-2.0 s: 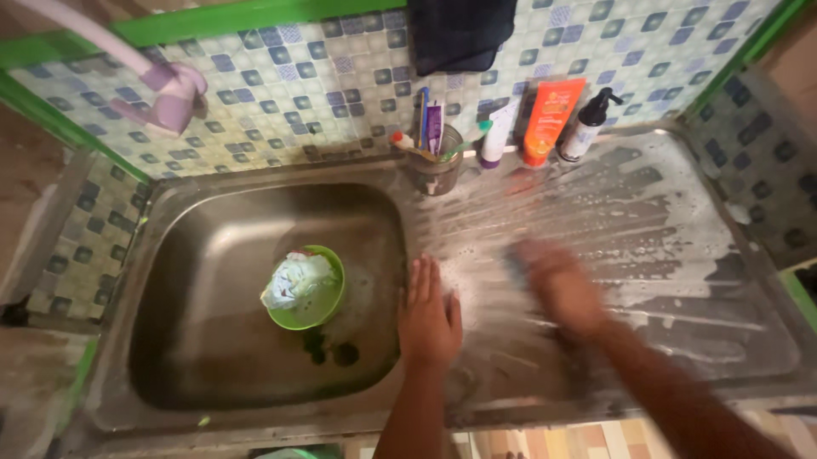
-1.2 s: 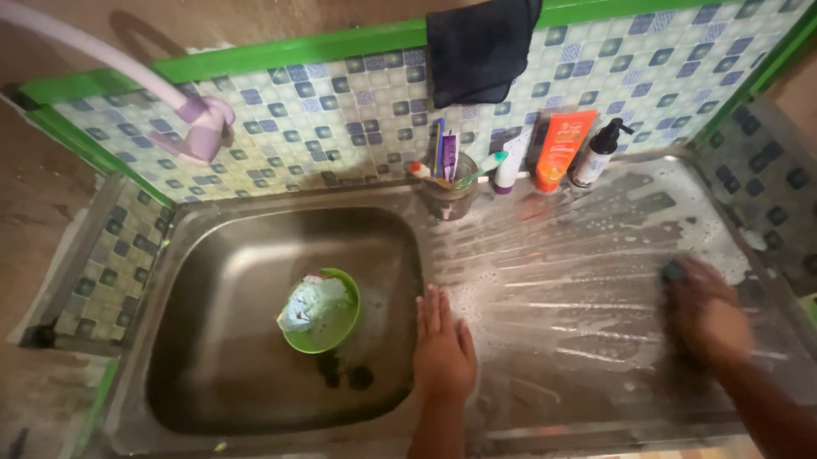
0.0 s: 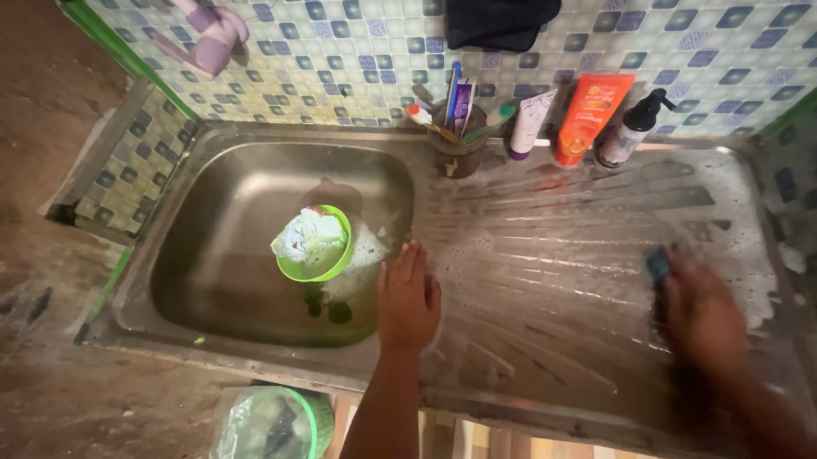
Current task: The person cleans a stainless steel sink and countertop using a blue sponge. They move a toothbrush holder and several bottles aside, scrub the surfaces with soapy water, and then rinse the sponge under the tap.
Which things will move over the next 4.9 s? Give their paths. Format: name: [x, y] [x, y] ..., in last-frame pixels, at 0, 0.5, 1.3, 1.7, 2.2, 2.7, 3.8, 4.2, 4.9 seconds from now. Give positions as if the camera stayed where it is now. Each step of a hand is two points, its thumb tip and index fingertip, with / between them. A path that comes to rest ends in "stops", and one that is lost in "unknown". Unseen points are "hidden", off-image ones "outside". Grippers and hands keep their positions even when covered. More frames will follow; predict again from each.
blue scrubbing sponge: [659, 268] [621, 271] [382, 261] [442, 205] [366, 137] [351, 121] [335, 125] [340, 128] [369, 135]
left hand: [433, 280]/[421, 248] [424, 304]/[410, 258] [373, 313]/[378, 291] [343, 202]/[347, 185] [309, 144]/[303, 117] [295, 132]/[296, 126] [297, 143]/[293, 132] [299, 136]/[294, 127] [302, 143]/[305, 133]
right hand: [672, 282]/[669, 252] [623, 281]/[630, 243] [389, 281]/[389, 245] [427, 226]/[451, 207] [358, 140]/[372, 130] [356, 134]/[366, 116] [337, 140]/[345, 127] [344, 143]/[348, 124] [383, 151]/[382, 131]

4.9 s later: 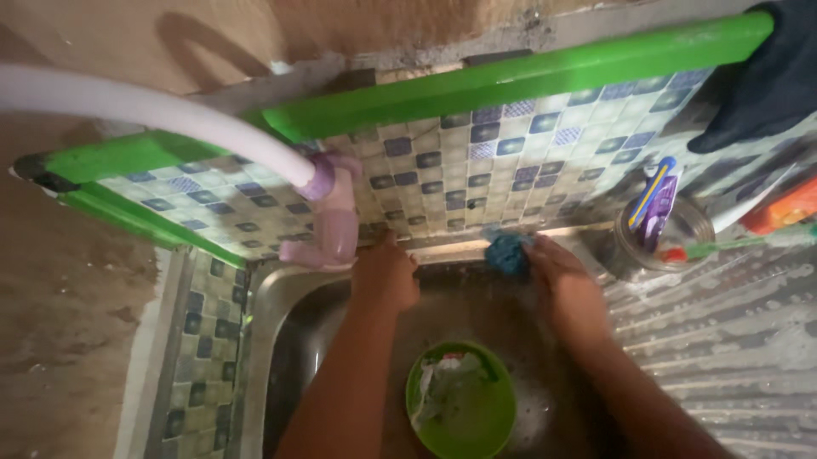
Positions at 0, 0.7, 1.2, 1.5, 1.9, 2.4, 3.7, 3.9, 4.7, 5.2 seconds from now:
blue scrubbing sponge: [508, 252] [463, 246] [479, 244] [529, 243] [441, 259] [456, 257] [519, 249] [507, 243] [475, 249] [444, 248]
left hand: [413, 280]/[409, 266] [413, 277]/[390, 249] [412, 284]/[399, 256] [409, 287]/[403, 261] [410, 292]/[411, 267] [409, 287]/[410, 264] [401, 295]/[412, 268] [401, 297]/[413, 269] [394, 284]/[391, 255] [392, 282]/[387, 279]
right hand: [537, 270]/[528, 245] [474, 243]/[479, 228] [493, 254]/[491, 234] [533, 251]/[544, 222] [454, 274]/[448, 247] [480, 286]/[458, 256] [536, 255]/[533, 234] [502, 284]/[504, 235] [498, 259]/[493, 247] [447, 292]/[448, 240]

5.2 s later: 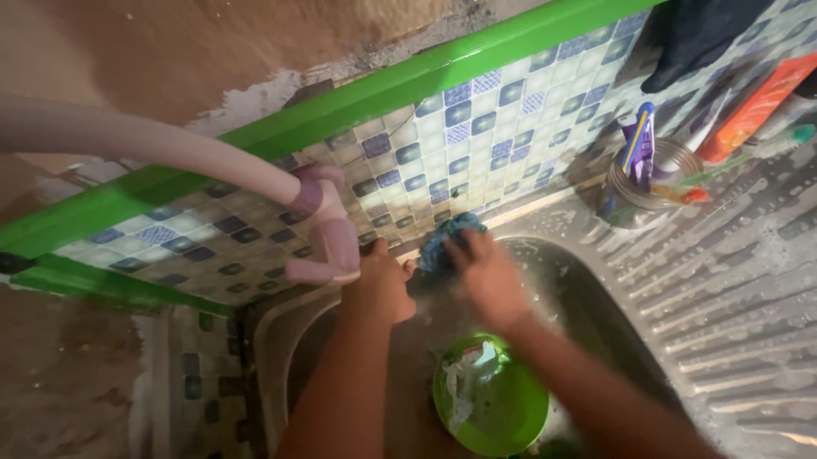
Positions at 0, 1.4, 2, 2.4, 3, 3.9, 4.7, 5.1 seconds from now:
blue scrubbing sponge: [447, 242] [490, 232] [455, 242] [508, 221] [491, 228] [379, 296] [364, 303] [370, 304]
left hand: [404, 287]/[399, 286] [405, 300]/[391, 250] [405, 305]/[412, 276] [393, 309]/[413, 267] [329, 368]/[302, 309] [309, 418]/[268, 360] [311, 416]/[263, 365] [316, 425]/[264, 369]
right hand: [460, 285]/[449, 233] [498, 258]/[501, 224] [478, 260]/[472, 231] [520, 235]/[514, 203] [505, 249]/[495, 215] [402, 291]/[382, 277] [375, 301]/[365, 292] [386, 302]/[375, 287]

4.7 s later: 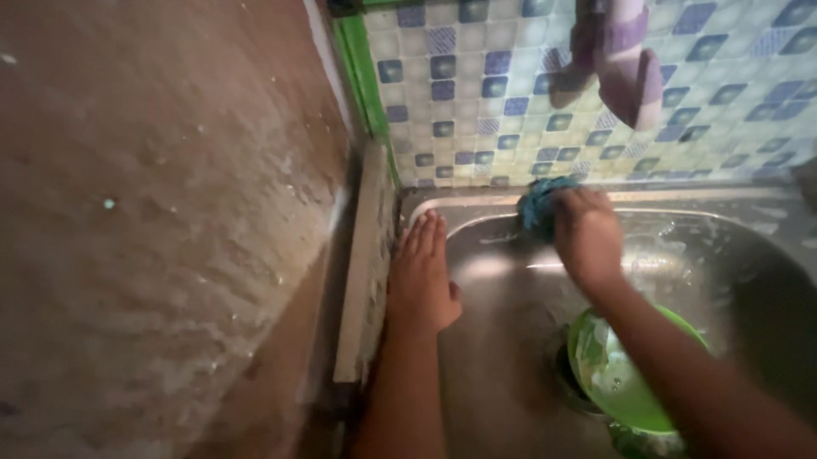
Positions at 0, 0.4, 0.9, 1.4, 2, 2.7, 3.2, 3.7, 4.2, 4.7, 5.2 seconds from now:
blue scrubbing sponge: [544, 207] [538, 215] [704, 109] outside outside outside outside outside outside outside outside
left hand: [446, 280]/[434, 215] [451, 287]/[439, 216] outside outside [584, 10]/outside [804, 42]/outside outside/[797, 50] [752, 127]/[752, 111] [776, 131]/[767, 108] [731, 132]/[718, 128] [651, 93]/[626, 118]
right hand: [556, 208]/[551, 197] [557, 218]/[550, 203] [747, 60]/[703, 76] outside outside outside outside outside outside outside outside

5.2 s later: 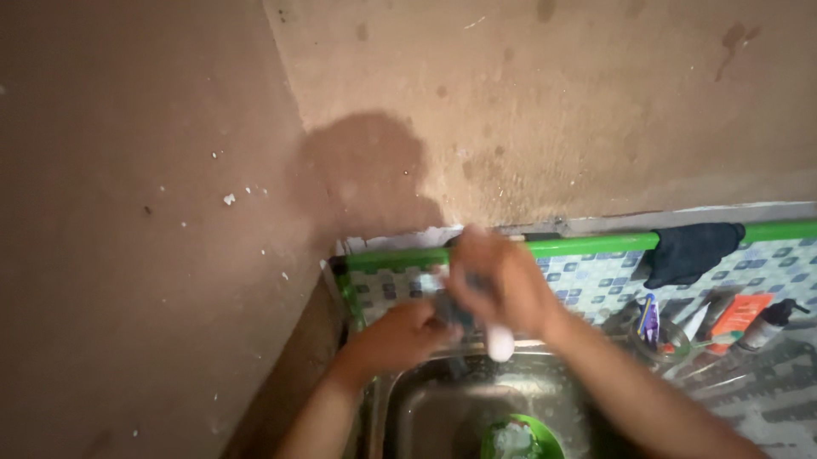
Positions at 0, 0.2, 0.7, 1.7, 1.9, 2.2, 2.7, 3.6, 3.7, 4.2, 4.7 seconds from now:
blue scrubbing sponge: [460, 303] [446, 271] [444, 259] [476, 282] [478, 335] [462, 249] [470, 263] [490, 340] [481, 289] [489, 279] [489, 265]
left hand: [457, 329]/[456, 333] [453, 295]/[463, 308] [423, 280]/[435, 265] [456, 262]/[488, 269] [464, 320]/[479, 295] [460, 300]/[471, 283] [444, 299]/[456, 280] [472, 351]/[470, 364] [461, 322]/[459, 340] [470, 308]/[471, 278] [450, 278]/[447, 255]
right hand: [443, 273]/[456, 284] [424, 234]/[442, 250] [423, 253]/[440, 242] [457, 223]/[464, 213] [471, 277]/[475, 275] [437, 203]/[444, 209] [438, 248]/[458, 236] [453, 306]/[464, 300] [458, 250]/[461, 250] [463, 277]/[472, 272] [471, 267]/[470, 253]

